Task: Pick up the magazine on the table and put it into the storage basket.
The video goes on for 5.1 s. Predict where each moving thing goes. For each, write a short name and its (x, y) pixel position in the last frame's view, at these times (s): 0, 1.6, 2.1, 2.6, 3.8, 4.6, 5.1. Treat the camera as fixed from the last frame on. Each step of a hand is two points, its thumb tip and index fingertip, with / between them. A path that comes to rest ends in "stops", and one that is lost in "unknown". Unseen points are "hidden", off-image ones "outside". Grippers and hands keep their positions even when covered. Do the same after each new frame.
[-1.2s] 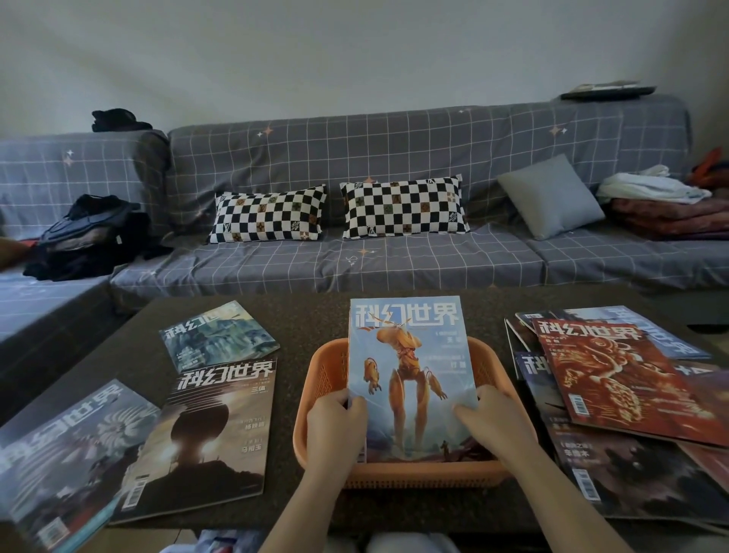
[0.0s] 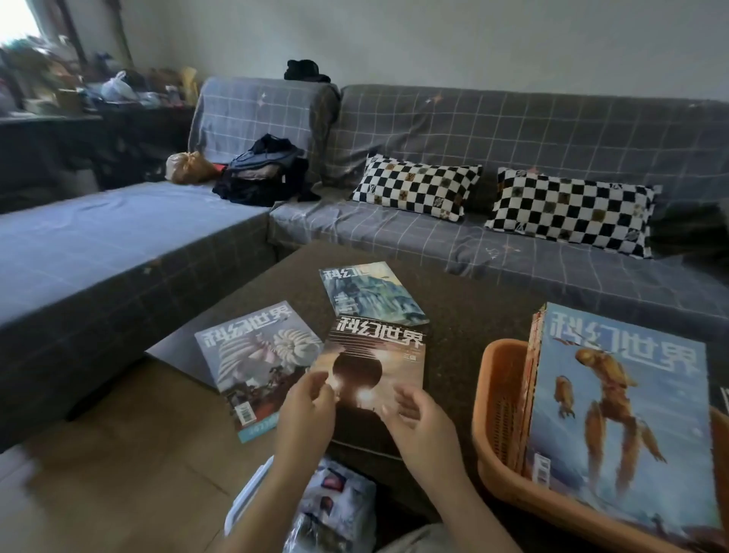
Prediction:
brown magazine with dark sphere cover: (367, 382) (484, 341) (600, 405) (571, 415) (570, 405) (592, 401) (592, 401)
left hand: (324, 383)/(329, 370) (436, 377)/(430, 356) (589, 407)/(588, 410) (553, 412)/(541, 384) (544, 386)/(529, 351) (264, 395)/(262, 382) (251, 392)/(244, 391)
right hand: (381, 402)/(391, 377) (564, 382)/(570, 363) (700, 444)/(724, 415) (679, 461)/(702, 438) (630, 425)/(667, 391) (322, 384)/(324, 365) (326, 380)/(345, 360)

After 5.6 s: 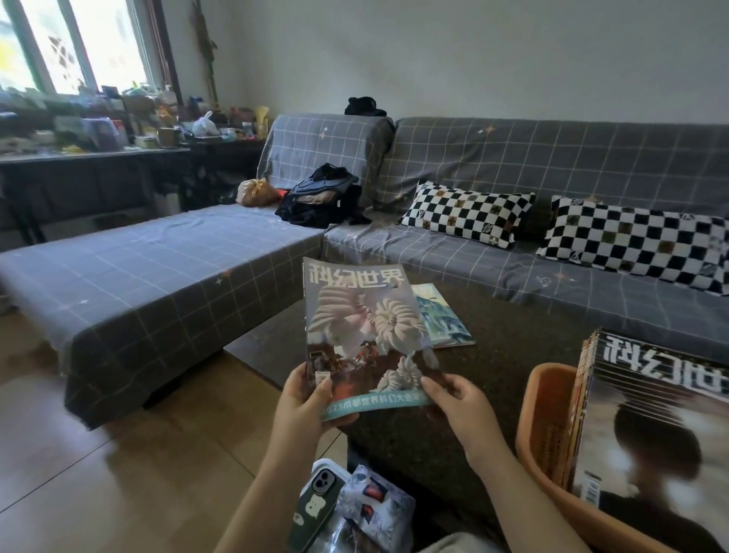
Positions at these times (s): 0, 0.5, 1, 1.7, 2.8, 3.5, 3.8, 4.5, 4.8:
grey magazine with white spiral cover: (367, 337) (529, 344) (676, 426) (653, 443) (641, 440) (672, 430) stops
teal magazine with waterfall cover: (440, 316) (440, 316) (440, 316) (440, 316) (440, 316) (440, 316) (440, 316) (422, 316) (427, 326)
left hand: (328, 380)/(328, 366) (472, 382)/(471, 359) (617, 434)/(616, 406) (601, 435)/(595, 416) (662, 471)/(594, 417) (528, 366)/(515, 341) (432, 342)/(424, 331) (404, 322)/(391, 336) (396, 331)/(393, 332)
right hand: (421, 379)/(424, 377) (600, 404)/(603, 394) outside outside outside (590, 365)/(603, 342) (475, 330)/(478, 316) (450, 337)/(468, 337) (453, 352)/(468, 357)

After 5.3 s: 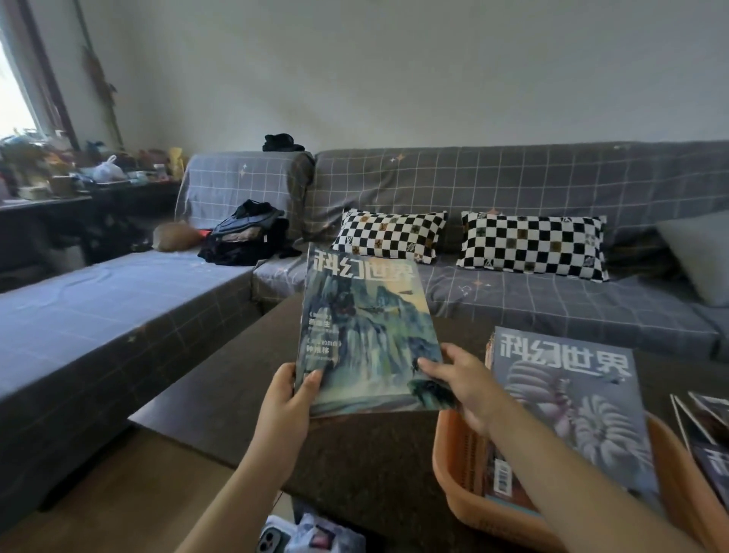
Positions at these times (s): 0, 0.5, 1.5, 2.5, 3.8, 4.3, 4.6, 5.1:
teal magazine with waterfall cover: (367, 333) (534, 370) (575, 431) (578, 434) (578, 434) (578, 434) hidden hidden
red magazine with ornate lion cover: outside outside outside outside outside (595, 398) (566, 419) (557, 431)
left hand: (316, 369)/(318, 373) (463, 393)/(465, 394) (497, 426)/(490, 406) (691, 451)/(676, 420) outside (544, 419)/(536, 403) (514, 436)/(500, 419) (503, 428)/(483, 398)
right hand: (416, 362)/(415, 353) (588, 407)/(588, 391) (629, 470)/(628, 461) outside outside (688, 467)/(704, 478) (644, 472)/(662, 469) (628, 470)/(641, 453)

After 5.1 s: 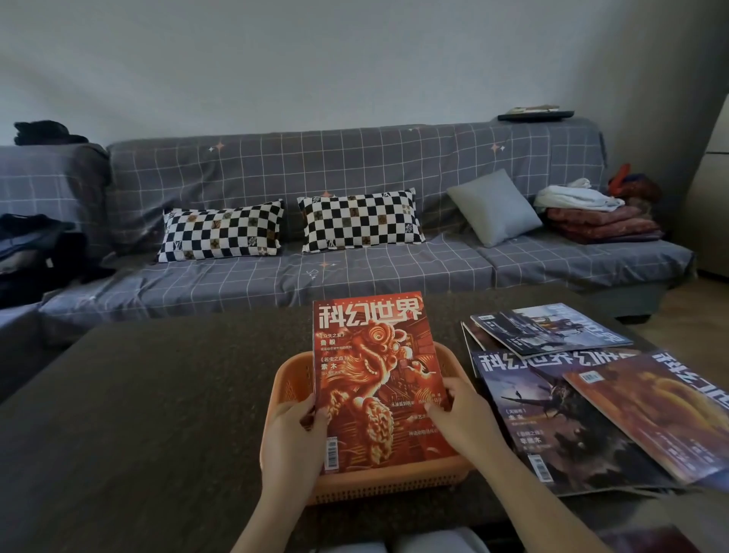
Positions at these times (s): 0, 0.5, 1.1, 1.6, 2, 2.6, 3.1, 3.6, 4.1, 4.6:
red magazine with ornate lion cover: (378, 383) (379, 381) (356, 369) (356, 369) (356, 369) (356, 369) (356, 369) (356, 369) hidden hidden
orange magazine with golden dragon cover: (661, 410) (661, 410) (661, 410) (661, 410) (672, 424) (600, 392) (445, 354) (387, 367) (380, 381) (382, 382)
left hand: (322, 402)/(305, 379) (326, 400)/(302, 377) (501, 373)/(490, 349) (594, 385)/(580, 372) (621, 392)/(593, 380) (551, 382)/(540, 388) (388, 375)/(380, 372) (335, 396)/(323, 389) (325, 398)/(312, 402) (325, 396)/(316, 382)
right hand: (421, 396)/(430, 378) (422, 396)/(427, 389) (575, 404)/(577, 391) (670, 447)/(691, 445) (686, 454)/(717, 456) (656, 455)/(674, 439) (496, 399)/(511, 378) (429, 394)/(443, 347) (425, 395)/(434, 365) (428, 390)/(429, 379)

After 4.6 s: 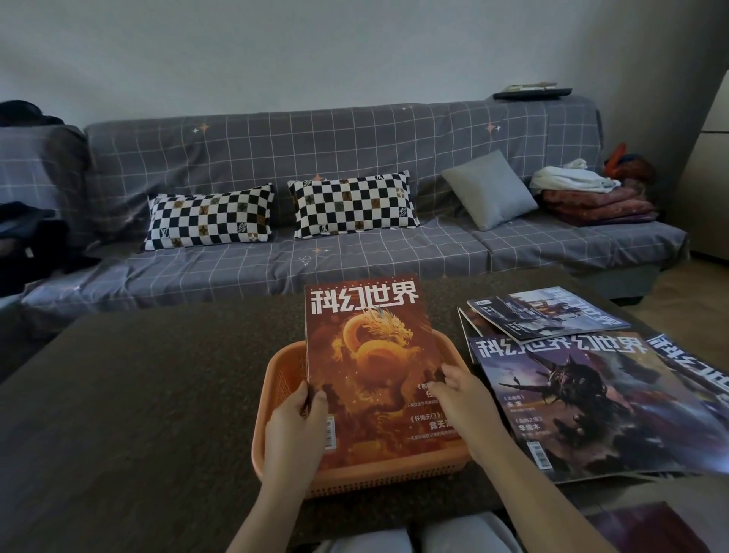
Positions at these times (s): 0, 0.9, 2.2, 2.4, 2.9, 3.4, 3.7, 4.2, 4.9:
orange magazine with golden dragon cover: (378, 371) (374, 365) (352, 341) (352, 341) (352, 341) (352, 341) (352, 341) (352, 341) hidden
pale blue magazine with rocket launchpad cover: (547, 314) (547, 314) (560, 306) (558, 306) (573, 329) (584, 333) (495, 340) (387, 351) (378, 370)
left hand: (319, 387)/(310, 373) (335, 386)/(330, 377) (517, 322)/(509, 331) (532, 325)/(515, 329) (545, 338)/(522, 335) (504, 339)/(504, 338) (436, 345)/(419, 327) (337, 366)/(320, 342) (317, 388)/(302, 361)
right hand: (425, 379)/(426, 367) (410, 377)/(413, 381) (545, 334)/(554, 341) (546, 331)/(549, 339) (577, 336)/(581, 323) (622, 355)/(603, 331) (548, 360)/(524, 339) (430, 363)/(430, 341) (417, 384)/(432, 352)

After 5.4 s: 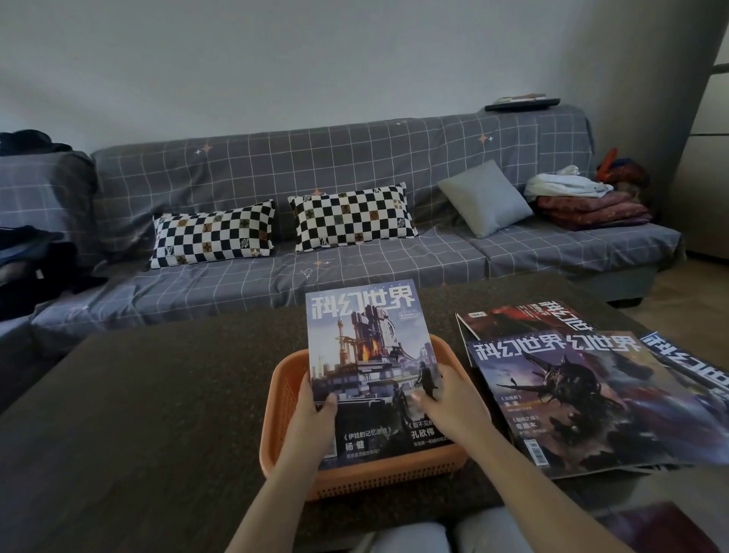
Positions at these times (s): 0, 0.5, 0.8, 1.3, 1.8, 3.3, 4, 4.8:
purple magazine with spiky spaceship cover: (564, 401) (564, 401) (564, 401) (562, 400) (569, 416) (375, 367) (378, 373) (369, 349)
left hand: (332, 389)/(310, 363) (369, 376)/(345, 335) (461, 373)/(453, 347) (534, 411)/(520, 394) (547, 422)/(524, 391) (332, 383)/(305, 354) (340, 371)/(334, 371) (335, 385)/(316, 335)
right hand: (407, 391)/(423, 370) (450, 381)/(461, 352) (530, 396)/(532, 377) (609, 426)/(623, 415) (618, 452)/(642, 454) (415, 383)/(427, 341) (404, 340)/(411, 338) (404, 361)/(404, 313)

